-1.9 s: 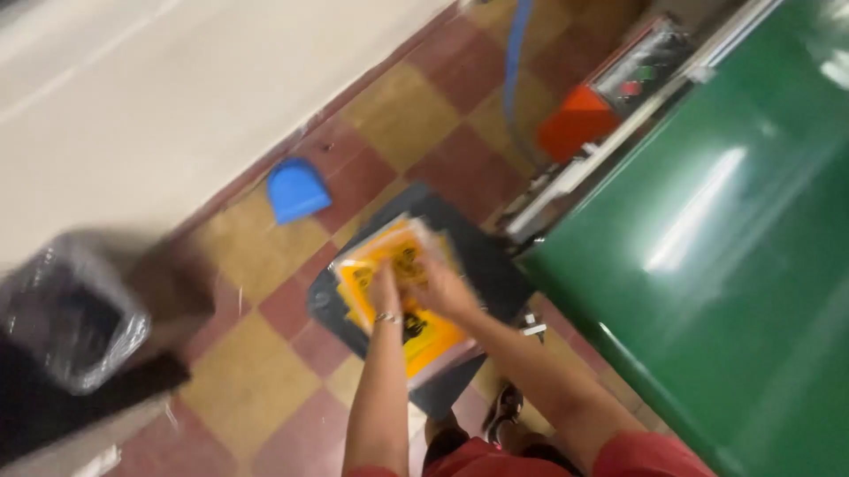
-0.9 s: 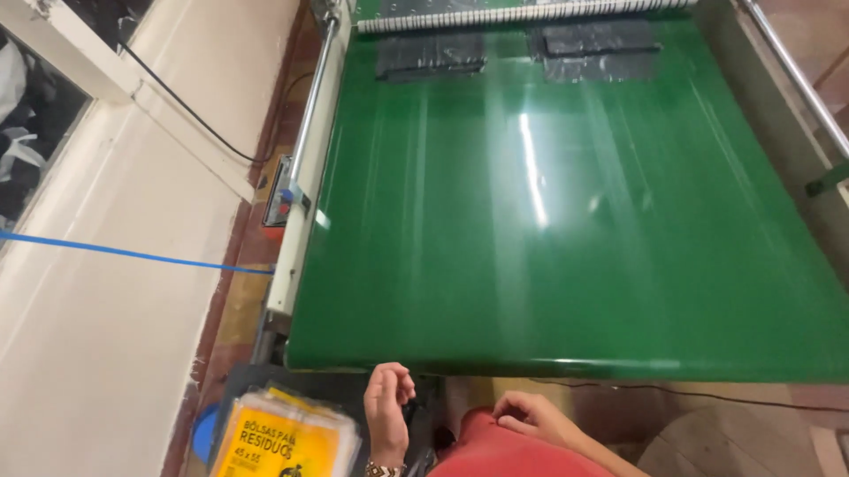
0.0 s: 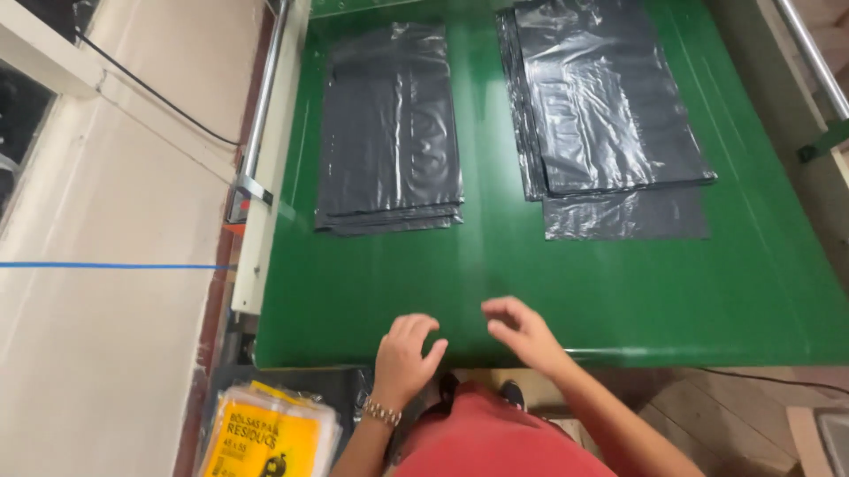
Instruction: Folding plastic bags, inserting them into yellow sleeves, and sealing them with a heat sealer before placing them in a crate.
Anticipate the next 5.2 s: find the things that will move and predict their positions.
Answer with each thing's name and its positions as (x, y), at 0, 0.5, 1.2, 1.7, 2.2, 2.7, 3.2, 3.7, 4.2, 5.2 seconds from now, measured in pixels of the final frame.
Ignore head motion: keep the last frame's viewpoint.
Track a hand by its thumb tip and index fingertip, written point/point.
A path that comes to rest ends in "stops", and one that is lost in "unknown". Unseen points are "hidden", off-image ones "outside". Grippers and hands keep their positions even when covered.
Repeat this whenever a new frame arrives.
stack of black plastic bags: (391, 130) (366, 132) (357, 126) (402, 151) (418, 146) (384, 151) (345, 135) (391, 159) (412, 229) (412, 185)
left hand: (442, 342)/(436, 329) (399, 243)/(384, 209) (378, 227)/(368, 208) (228, 202)/(233, 197) (254, 183)/(251, 181) (250, 178)/(247, 171) (383, 230)/(364, 189) (371, 249)/(378, 244) (380, 326)/(388, 308) (449, 229)/(440, 203)
right hand: (491, 325)/(484, 309) (446, 171)/(468, 181) (444, 174)/(462, 175) (515, 220)/(485, 185) (510, 202)/(506, 189) (470, 185)/(481, 194) (456, 186)/(479, 168) (471, 218)/(491, 182) (565, 319)/(535, 300) (423, 225)/(423, 196)

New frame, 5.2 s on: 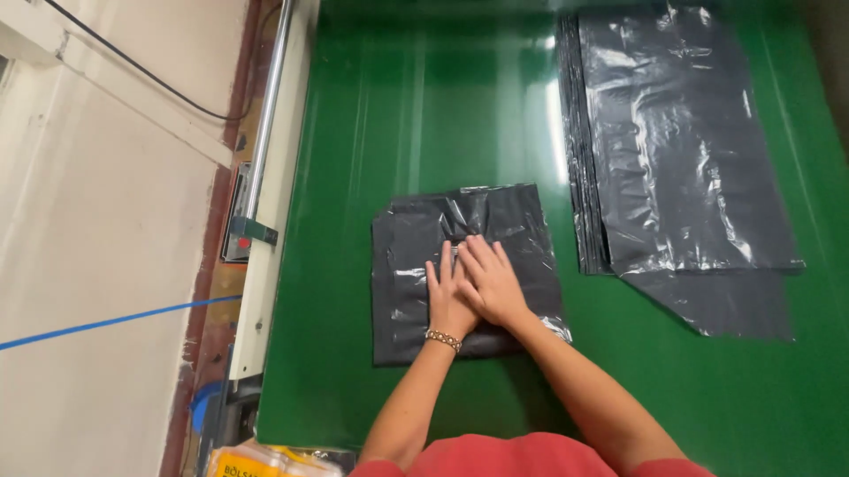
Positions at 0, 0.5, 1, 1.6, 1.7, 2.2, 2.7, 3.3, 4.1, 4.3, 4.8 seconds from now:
stack of black plastic bags: (464, 272) (462, 272) (458, 308) (461, 303) (461, 302) (465, 312) (460, 296) (471, 286) (469, 264) stops
left hand: (486, 287)/(478, 254) (458, 279)/(457, 262) (362, 275)/(414, 270) (391, 289)/(361, 269) (390, 292)/(367, 275) (478, 323)/(456, 274) (408, 344)/(412, 315) (404, 224)/(410, 218) (420, 232)/(418, 191) (419, 232)/(420, 211) (451, 250)/(456, 231)
right hand: (457, 281)/(459, 246) (505, 227)/(516, 190) (525, 319)/(530, 325) (541, 324)/(531, 317) (527, 348)/(524, 311) (466, 348)/(476, 289) (538, 331)/(539, 314) (530, 255)/(547, 251) (515, 217)/(515, 181) (513, 226)/(506, 218) (510, 237)/(513, 223)

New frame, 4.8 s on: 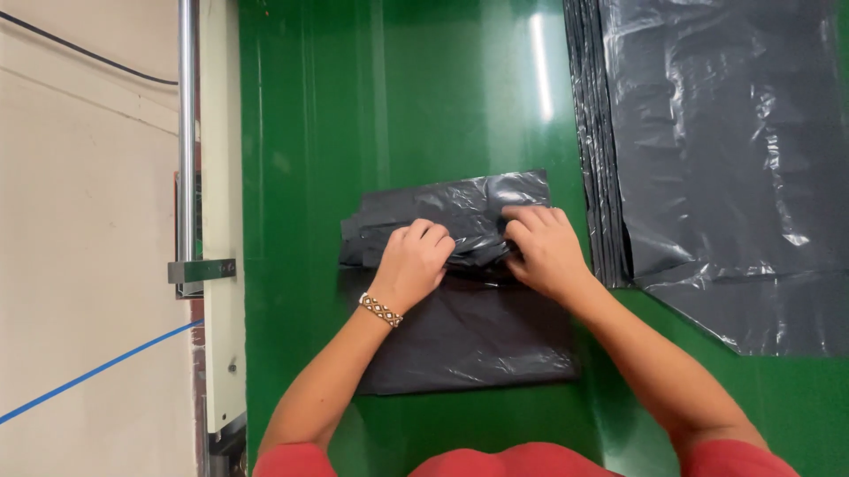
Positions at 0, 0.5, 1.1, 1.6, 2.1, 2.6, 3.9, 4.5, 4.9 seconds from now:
stack of black plastic bags: (462, 285) (461, 285) (458, 305) (464, 413) (465, 307) (462, 331) (471, 347) (468, 387) (462, 376)
left hand: (439, 269)/(443, 250) (433, 253)/(432, 216) (402, 337)/(415, 320) outside (400, 337)/(405, 311) (386, 308)/(371, 285) (406, 318)/(413, 308) (436, 331)/(430, 323) (449, 324)/(437, 320)
right hand: (509, 253)/(511, 238) (508, 245)/(512, 209) (525, 347)/(518, 319) outside (506, 211)/(510, 158) (524, 277)/(527, 261) (515, 272)/(524, 243) (521, 299)/(526, 296) (482, 351)/(483, 325)

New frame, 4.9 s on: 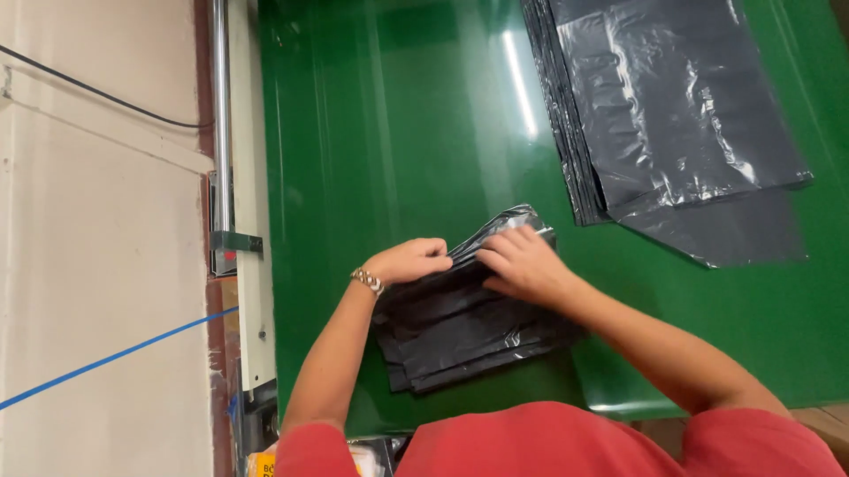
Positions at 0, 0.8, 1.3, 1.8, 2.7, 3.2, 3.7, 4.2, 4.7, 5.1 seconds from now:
stack of black plastic bags: (467, 307) (468, 306) (473, 299) (467, 300) (475, 314) (484, 314) (458, 335) (426, 342) stops
stack of black plastic bags: (666, 113) (666, 113) (666, 113) (666, 113) (666, 113) (666, 113) (666, 113) (705, 114) (704, 96) (705, 94)
left hand: (452, 264)/(441, 267) (463, 262)/(461, 258) (464, 257)/(447, 228) (436, 208)/(437, 202) (459, 323)/(441, 280) (450, 394)/(437, 387) (407, 338)/(405, 332) (560, 258)/(571, 226) (620, 173)/(601, 140) (610, 176)/(603, 139)
right hand: (482, 281)/(480, 254) (495, 273)/(487, 260) (487, 303)/(491, 304) (469, 259)/(481, 191) (475, 290)/(487, 246) (465, 402)/(456, 362) (493, 367)/(489, 359) (753, 172)/(791, 169) (730, 172)/(785, 157) (741, 169)/(758, 161)

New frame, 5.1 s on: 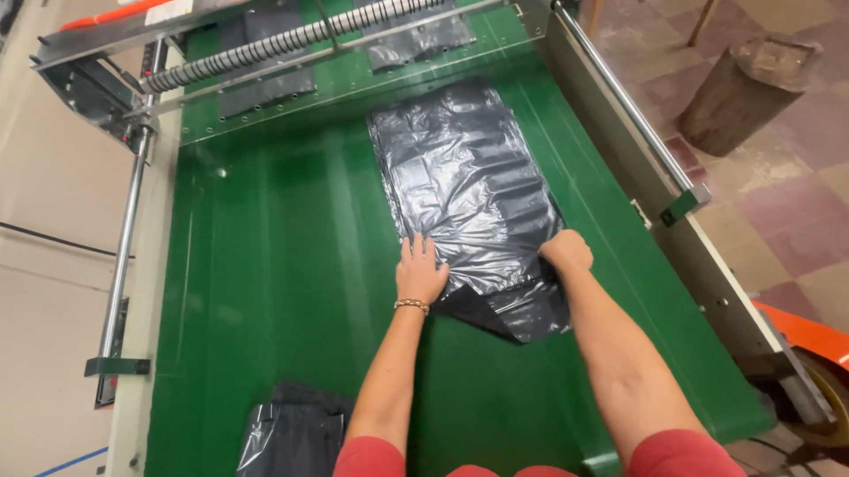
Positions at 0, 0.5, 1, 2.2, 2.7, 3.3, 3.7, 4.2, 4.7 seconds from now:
stack of black plastic bags: (467, 205) (459, 187) (471, 300) (466, 327) (472, 328) (457, 319) (477, 354) (483, 363) (477, 376)
left hand: (443, 269)/(432, 241) (438, 287)/(432, 267) (419, 374)/(416, 375) (398, 342)/(394, 352) (388, 333)/(387, 342) (401, 335)/(389, 347) (399, 337)/(391, 347) (465, 349)/(460, 319) (451, 449)/(430, 402)
right hand: (544, 253)/(560, 246) (529, 199)/(548, 196) (597, 349)/(575, 324) (517, 295)/(529, 284) (579, 324)/(553, 325) (486, 248)/(513, 229) (549, 339)/(533, 334) (463, 340)/(457, 312) (497, 389)/(500, 341)

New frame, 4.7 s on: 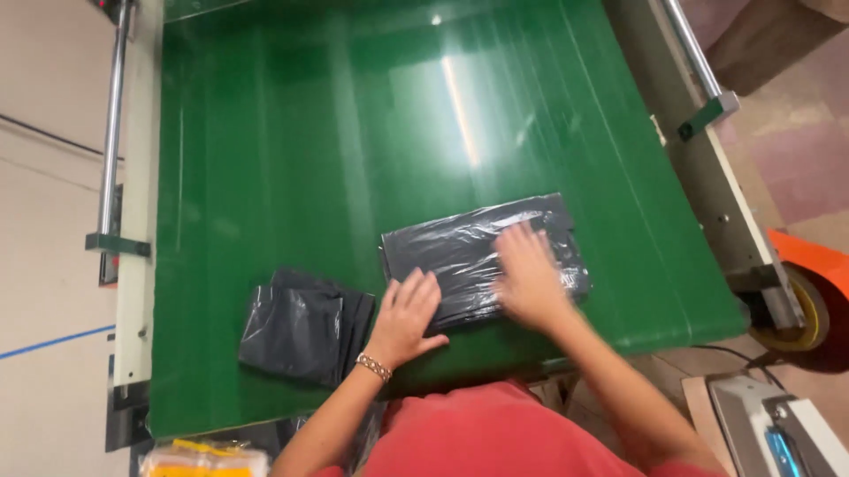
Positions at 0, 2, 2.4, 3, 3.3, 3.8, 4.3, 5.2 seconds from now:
stack of black plastic bags: (480, 261) hidden (493, 322) (545, 383) (531, 368) (487, 358) (460, 361) (468, 356)
yellow printed plastic sleeve: (202, 465) outside outside (440, 265) (461, 251) (444, 247) (443, 254) (449, 283)
left hand: (448, 328)/(431, 286) outside outside (480, 282)/(473, 283) (488, 292)/(485, 287) (492, 290)/(491, 284) (490, 305)/(492, 301) (415, 354)/(408, 363)

